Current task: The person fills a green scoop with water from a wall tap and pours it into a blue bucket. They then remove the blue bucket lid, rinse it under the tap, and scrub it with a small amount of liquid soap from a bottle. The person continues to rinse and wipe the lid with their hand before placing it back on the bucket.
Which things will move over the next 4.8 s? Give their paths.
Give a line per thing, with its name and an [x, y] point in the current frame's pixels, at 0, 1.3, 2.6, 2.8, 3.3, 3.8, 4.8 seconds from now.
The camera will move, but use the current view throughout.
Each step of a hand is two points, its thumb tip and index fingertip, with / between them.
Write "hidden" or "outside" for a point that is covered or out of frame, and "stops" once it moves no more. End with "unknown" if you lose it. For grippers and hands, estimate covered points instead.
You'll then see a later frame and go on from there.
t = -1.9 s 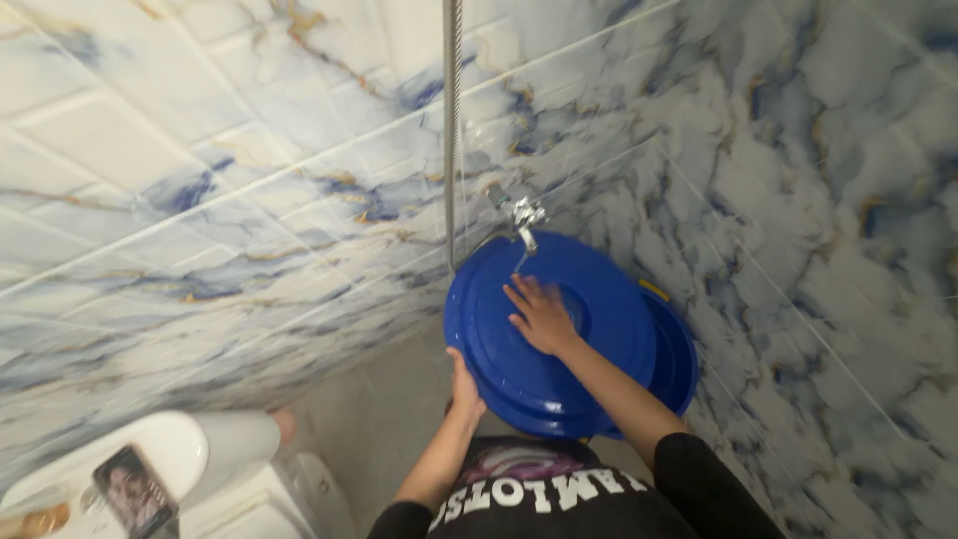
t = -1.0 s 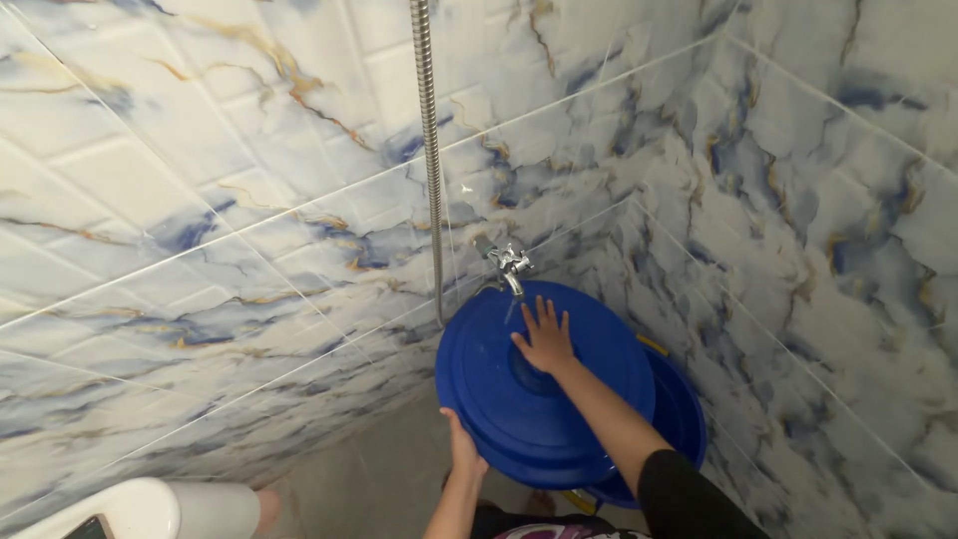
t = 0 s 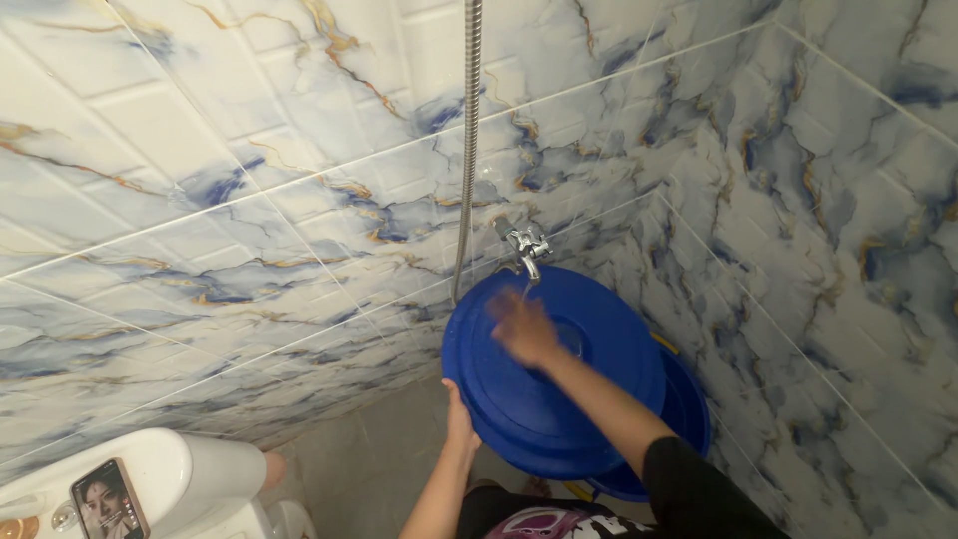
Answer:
round blue bucket lid: [554, 368] [539, 371] [531, 376] [525, 377] [527, 372] [562, 363] [636, 316]
left hand: [443, 378]/[474, 369] [442, 378]/[474, 373] [446, 399]/[472, 392] [434, 405]/[464, 396] [428, 402]/[457, 389] [452, 380]/[479, 374] [525, 290]/[528, 286]
right hand: [498, 336]/[495, 306] [583, 357]/[596, 324] [472, 330]/[483, 298] [521, 309]/[536, 289] [524, 351]/[524, 321] [656, 320]/[644, 330] [734, 361]/[732, 356]

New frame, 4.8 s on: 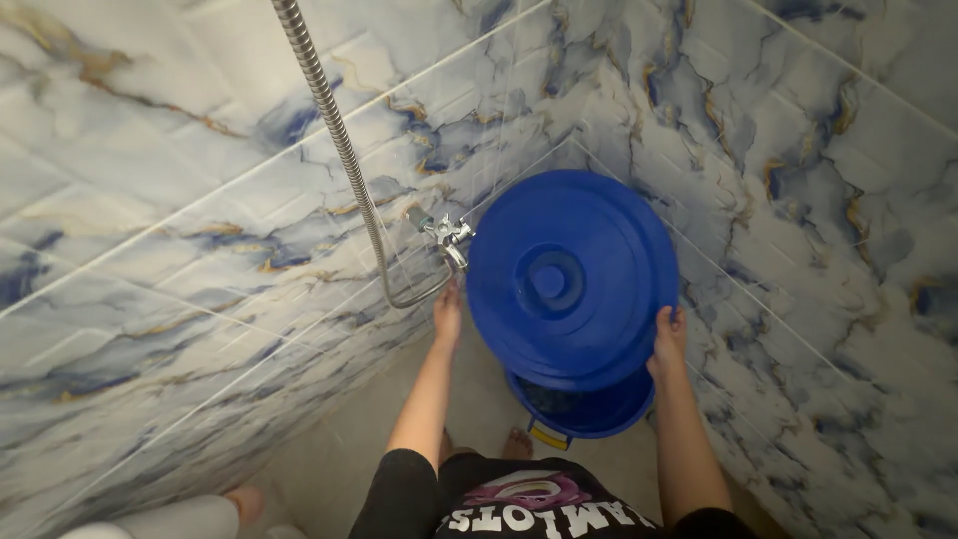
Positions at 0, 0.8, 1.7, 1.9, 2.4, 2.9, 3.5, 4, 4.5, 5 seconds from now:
round blue bucket lid: [569, 280] [571, 282] [531, 330] [518, 330] [481, 368] [440, 426] outside outside outside outside
left hand: [454, 280]/[458, 273] [475, 292]/[458, 294] [424, 335]/[448, 342] [413, 348]/[436, 354] [401, 409]/[429, 413] [379, 511]/[414, 494] outside outside outside outside
right hand: [666, 306]/[665, 299] [665, 325]/[660, 324] [637, 333]/[629, 336] [615, 314]/[624, 317] [465, 286]/[453, 295] [416, 349]/[413, 353] outside outside outside outside

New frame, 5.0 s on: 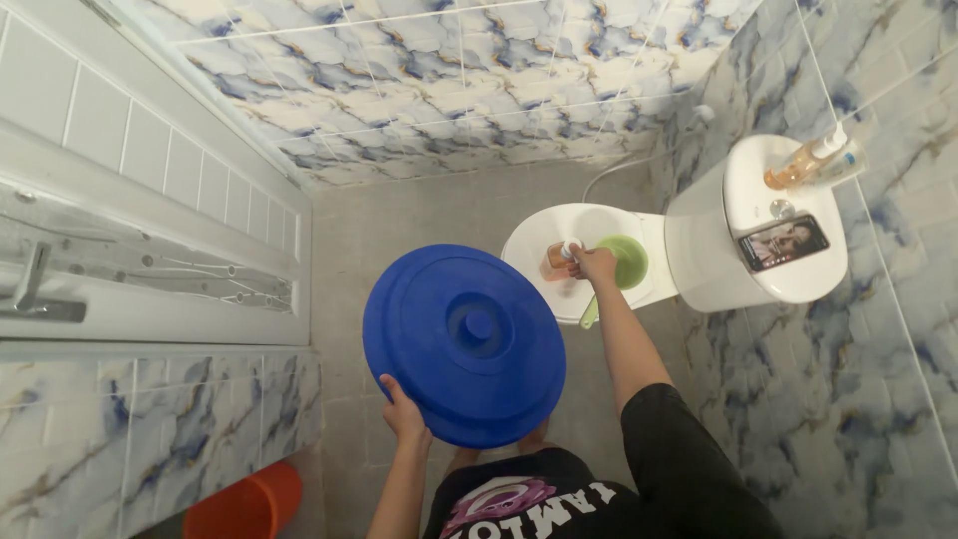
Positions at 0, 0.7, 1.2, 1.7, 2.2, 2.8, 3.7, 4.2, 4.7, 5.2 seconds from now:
round blue bucket lid: [465, 343] [473, 340] [473, 344] [462, 333] [598, 315] [730, 429] [784, 524] [780, 535] [766, 516] outside
left hand: [383, 377]/[412, 380] [386, 379]/[416, 375] [387, 381]/[413, 378] [371, 367]/[396, 365] [480, 298]/[504, 299] [649, 337]/[656, 352] [730, 402]/[721, 423] [756, 391]/[749, 380] outside outside
right hand: [571, 244]/[573, 259] [565, 243]/[562, 256] [568, 240]/[569, 261] [586, 220]/[570, 243] [610, 301]/[623, 271] [724, 448]/[800, 472] outside outside outside outside

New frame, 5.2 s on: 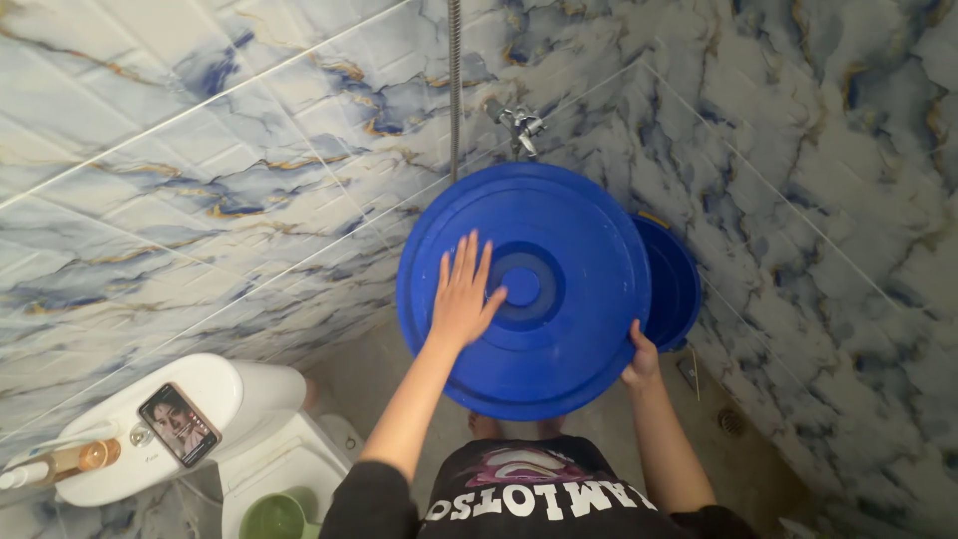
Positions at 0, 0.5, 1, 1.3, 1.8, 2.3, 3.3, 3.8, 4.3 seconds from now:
round blue bucket lid: [522, 289] [540, 286] [613, 304] [600, 297] [584, 303] [614, 291] [600, 287] [592, 289] [591, 272]
left hand: [507, 290]/[487, 241] [629, 331]/[661, 289] [570, 335]/[570, 282] [614, 373]/[619, 329] [612, 380]/[616, 332] [587, 321]/[583, 283] [583, 309]/[606, 267] [620, 362]/[622, 311] [627, 313]/[625, 276]
right hand: [635, 316]/[608, 306] [648, 332]/[628, 316] [706, 377]/[682, 354] [699, 367]/[675, 345] [681, 355]/[664, 337] [710, 362]/[692, 340] [696, 353]/[674, 333] [692, 352]/[672, 331] [681, 348]/[660, 327]

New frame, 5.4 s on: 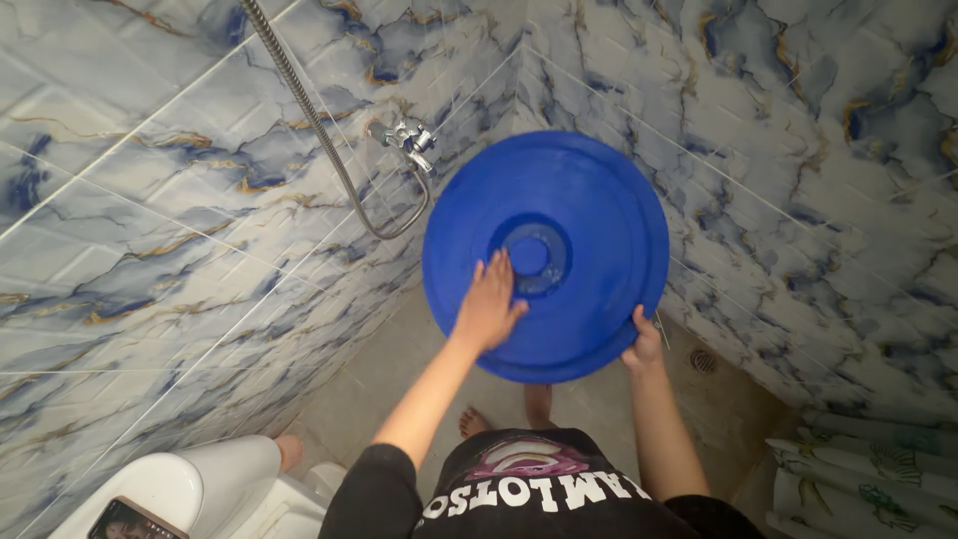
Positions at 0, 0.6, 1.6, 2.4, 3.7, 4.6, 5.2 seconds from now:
left hand: [525, 305]/[507, 256] [570, 310]/[576, 259] [518, 311]/[503, 271] [535, 314]/[514, 280] [578, 336]/[548, 291] [556, 337]/[546, 268] [566, 282]/[509, 260]
right hand: [639, 304]/[620, 288] [637, 310]/[614, 295] [657, 308]/[636, 289] stops

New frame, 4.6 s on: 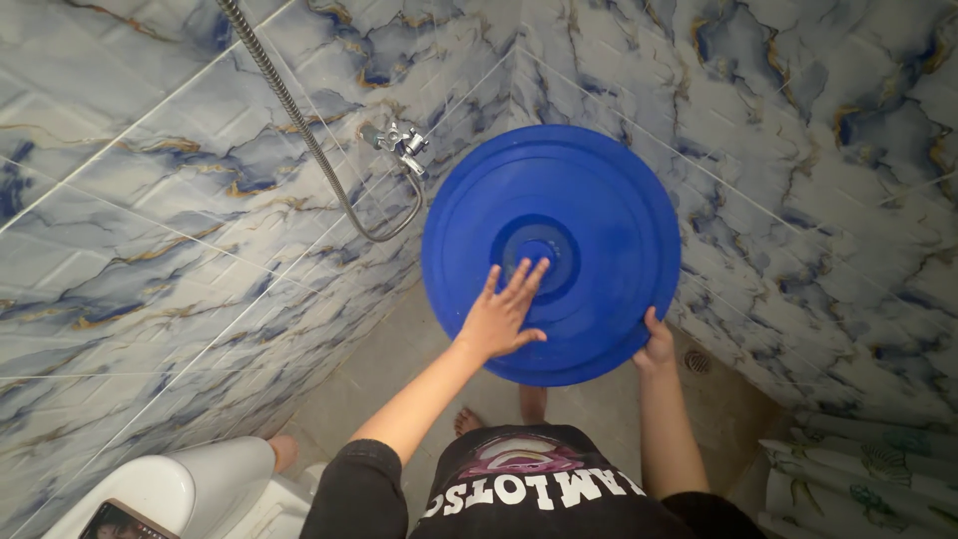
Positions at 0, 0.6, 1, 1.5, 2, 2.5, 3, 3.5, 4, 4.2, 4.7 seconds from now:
round blue bucket lid: [549, 256] [540, 268] [554, 241] [555, 263] [533, 266] [536, 254] [570, 245] [547, 280] [546, 267] [552, 259] [522, 284]
left hand: [545, 340]/[536, 271] [556, 285]/[499, 262] [581, 323]/[553, 275] [580, 327]/[564, 294] [557, 249]/[525, 229] [568, 248]/[545, 219] [543, 346]/[543, 296] [566, 240]/[547, 187] [616, 377]/[645, 328] [579, 369]/[602, 318] [616, 249]/[567, 192]
right hand: [651, 305]/[635, 286] [649, 306]/[633, 286] [657, 300]/[637, 282] [658, 310]/[637, 294] [635, 314]/[618, 295] [641, 305]/[622, 285] [675, 307]/[654, 286] [651, 312]/[631, 295] [657, 308]/[635, 293] [660, 307]/[637, 291] [634, 312]/[615, 298]

